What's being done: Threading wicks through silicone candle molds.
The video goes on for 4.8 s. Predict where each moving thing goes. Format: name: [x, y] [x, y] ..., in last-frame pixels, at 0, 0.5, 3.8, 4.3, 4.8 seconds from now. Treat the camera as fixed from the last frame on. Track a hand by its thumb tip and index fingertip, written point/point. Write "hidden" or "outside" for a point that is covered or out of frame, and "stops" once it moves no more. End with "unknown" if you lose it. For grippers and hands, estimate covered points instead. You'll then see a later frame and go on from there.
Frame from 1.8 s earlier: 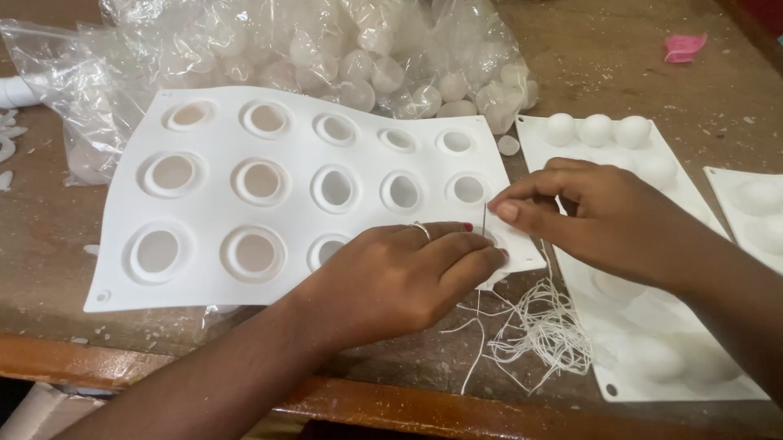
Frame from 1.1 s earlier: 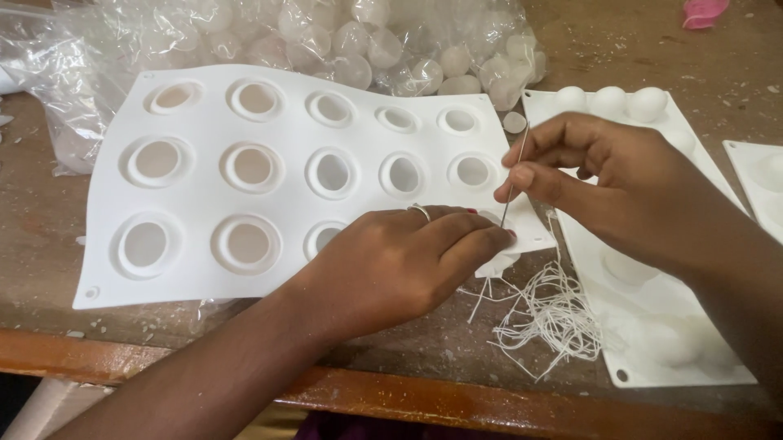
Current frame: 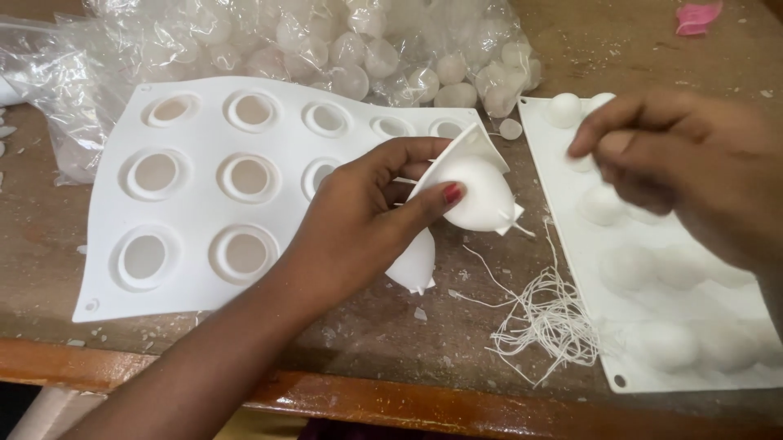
white silicone mold with pointed cavities: [288, 196] [293, 194] hidden hidden [688, 103]
clear plastic bags of wax candles: [288, 46] [288, 46] outside [249, 32] [249, 32]
round wax candle: hidden hidden [462, 175] [486, 196] [408, 108]
small round wax candle: [510, 128] [510, 128] [510, 128] [489, 128] [434, 110]
left hand: [453, 193]/[448, 156] [460, 199]/[454, 161] [350, 97]/[360, 47] [490, 215]/[527, 180] [435, 28]/[473, 14]
right hand: [614, 146]/[587, 152] [525, 248]/[545, 234] unknown

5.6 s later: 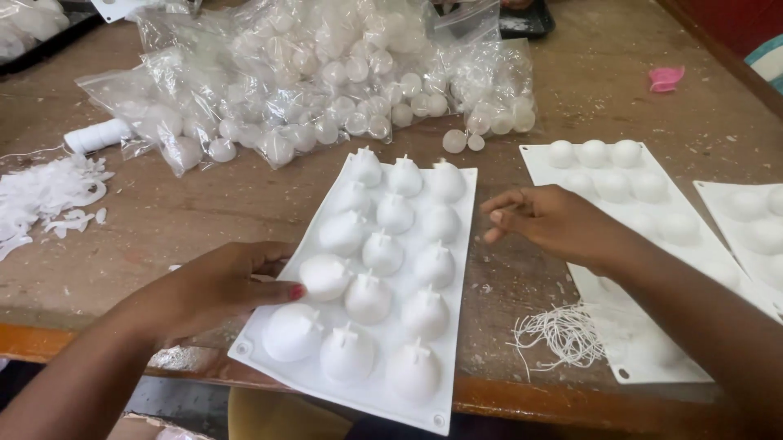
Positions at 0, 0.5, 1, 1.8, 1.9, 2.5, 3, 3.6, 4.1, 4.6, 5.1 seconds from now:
white silicone mold with pointed cavities: [367, 287] [370, 243] stops
long metal needle: hidden [537, 204] [562, 268] [484, 221] [485, 223] [526, 228] [520, 244] [538, 244] [519, 217] [534, 221] [515, 230]
short white wick: hidden hidden hidden hidden hidden [608, 335] [597, 296] [565, 303] [529, 288] [543, 290] [562, 289]
left hand: [307, 287]/[315, 270] [312, 238]/[312, 205] [523, 245]/[518, 215] [489, 180]/[505, 171] [491, 194]/[510, 178] [511, 245]/[526, 217] [517, 264]/[536, 253] [538, 274]/[533, 268] [521, 245]/[510, 235] [531, 260]/[524, 244] [509, 239]/[533, 213]
right hand: [493, 218]/[484, 211] [547, 214]/[522, 206] [547, 252]/[536, 249] [532, 333]/[516, 317] [529, 348]/[510, 332] [627, 343]/[635, 330] [633, 303]/[619, 286] [588, 306]/[579, 294] [614, 330]/[600, 302] [554, 274]/[541, 242] [571, 260]/[563, 249]

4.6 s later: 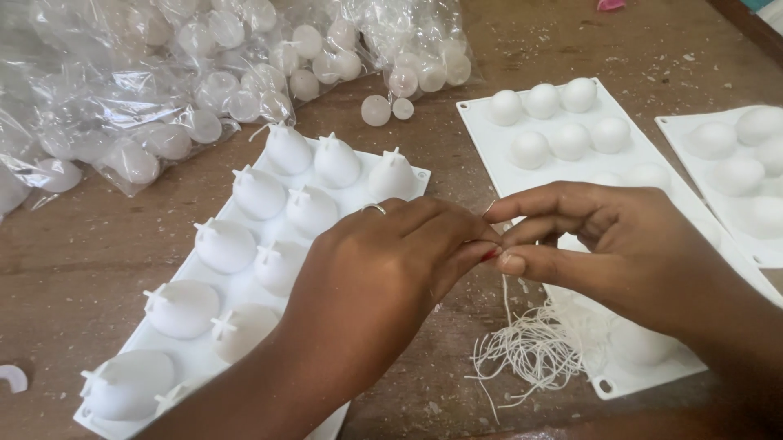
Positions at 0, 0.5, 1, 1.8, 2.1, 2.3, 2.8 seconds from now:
long metal needle: [486, 210] [464, 224] [476, 236] hidden hidden hidden [473, 234]
short white wick: [505, 291] [527, 280] [507, 305] [519, 290] [510, 296] [496, 301] [493, 274]
left hand: [487, 263]/[476, 242] [457, 237]/[484, 197] [471, 266]/[484, 204] [476, 269]/[478, 255] [494, 282]/[482, 276] [491, 280]/[476, 280] [472, 254]/[472, 223]
right hand: [517, 265]/[498, 223] [535, 245]/[524, 228] [513, 279]/[502, 271] [525, 257]/[511, 250] [514, 259]/[500, 246] [515, 259]/[500, 244] [523, 235]/[509, 223]

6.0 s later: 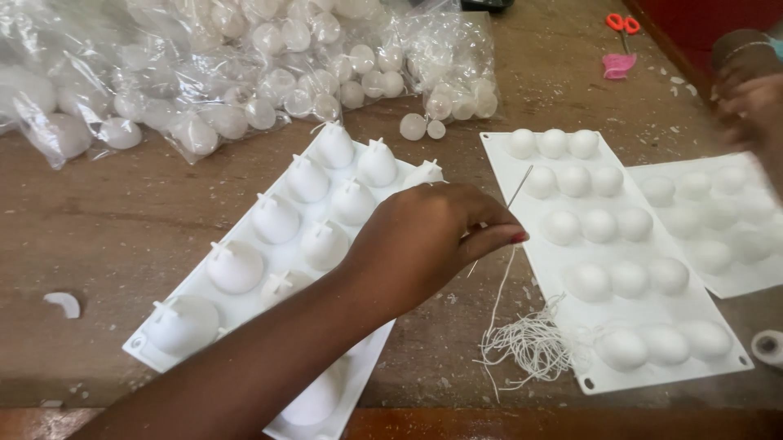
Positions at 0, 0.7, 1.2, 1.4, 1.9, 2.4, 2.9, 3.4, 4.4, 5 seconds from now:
long metal needle: [507, 210] [499, 173] [501, 179] [504, 178] [508, 186] [523, 216] [518, 224] [516, 236] [525, 227] [529, 221]
short white wick: [502, 287] [532, 237] [528, 246] [534, 246] [553, 257] [552, 246] [559, 260] [550, 272] [549, 276] [549, 265]
left hand: [520, 243]/[502, 236] [514, 203]/[504, 191] [515, 213]/[507, 198] [516, 216]/[512, 200] [518, 213]/[520, 196] [527, 234]/[519, 205] [521, 233]/[523, 222] [519, 245]/[516, 232] stops
right hand: [675, 186]/[654, 165] [540, 203]/[537, 186] [531, 222]/[527, 209] [543, 212]/[537, 202] [539, 216]/[528, 212] [557, 211]/[553, 197] [562, 212]/[570, 206] [555, 216]/[570, 219] [556, 217]/[572, 225] [555, 215]/[565, 216]

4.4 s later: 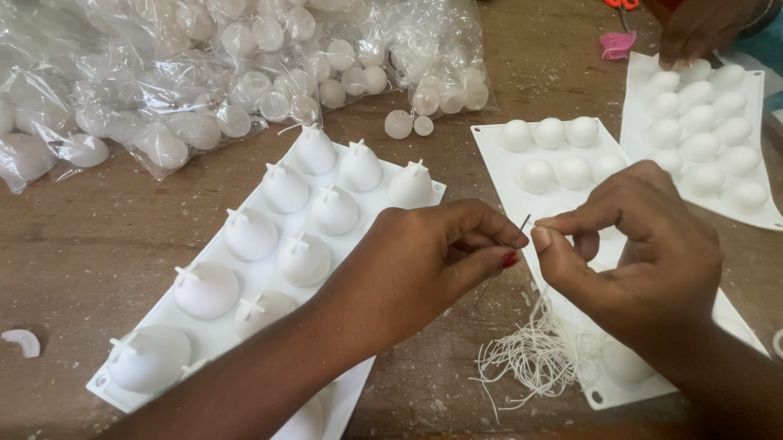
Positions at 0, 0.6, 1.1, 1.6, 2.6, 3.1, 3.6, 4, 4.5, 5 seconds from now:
long metal needle: [514, 242] [518, 236] [508, 249] [503, 258] [487, 202] [495, 215] [486, 227] [468, 262] [491, 261] [462, 185]
short white wick: [542, 293] [542, 282] [540, 271] [548, 272] [550, 267] [529, 280] [519, 280] [517, 223] [492, 287] [498, 265]
left hand: [510, 264]/[505, 245] [511, 267]/[505, 248] [515, 262]/[505, 246] [509, 256]/[512, 240] [503, 221]/[500, 203] [519, 233]/[510, 212] [515, 225]/[504, 212] [501, 185]/[483, 215] [509, 211]/[513, 252] [475, 220]/[466, 211]
right hand: [549, 229]/[566, 238] [547, 227]/[558, 228] [545, 231]/[545, 219] [541, 226]/[534, 219] [548, 227]/[535, 222] [539, 233]/[520, 233] [535, 233]/[514, 233] [573, 200]/[565, 189] [544, 221]/[552, 206] [526, 242]/[518, 206]

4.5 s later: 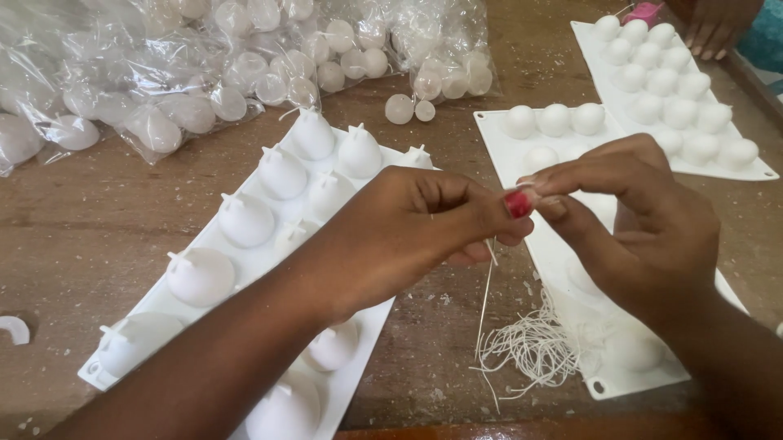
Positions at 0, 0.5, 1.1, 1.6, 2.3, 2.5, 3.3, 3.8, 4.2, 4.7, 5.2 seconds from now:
long metal needle: [489, 248] [460, 171] [461, 177] [471, 188] [489, 209] [487, 211] [488, 177] [489, 172] [484, 212] [500, 223] [497, 228]
short white wick: [489, 275] [496, 252] [496, 252] [507, 257] [524, 264] [528, 261] [482, 272] [503, 265] [548, 233] [544, 256] [542, 272]
left hand: [508, 196]/[512, 239] [473, 206]/[464, 198] [469, 216]/[457, 211] [472, 217]/[457, 214] [495, 220]/[499, 193] [500, 225]/[504, 191] [496, 223]/[488, 202] [501, 216]/[486, 195] [491, 208]/[494, 184] [492, 234]/[502, 217] [492, 241]/[502, 225]
right hand: [544, 208]/[553, 192] [526, 230]/[517, 194] [488, 312]/[469, 291] [475, 337]/[465, 325] [515, 221]/[498, 221] [518, 215]/[498, 216] [515, 227]/[494, 222] [518, 208]/[499, 214] [545, 192]/[539, 190] [537, 215]/[551, 212] [540, 221]/[554, 219]

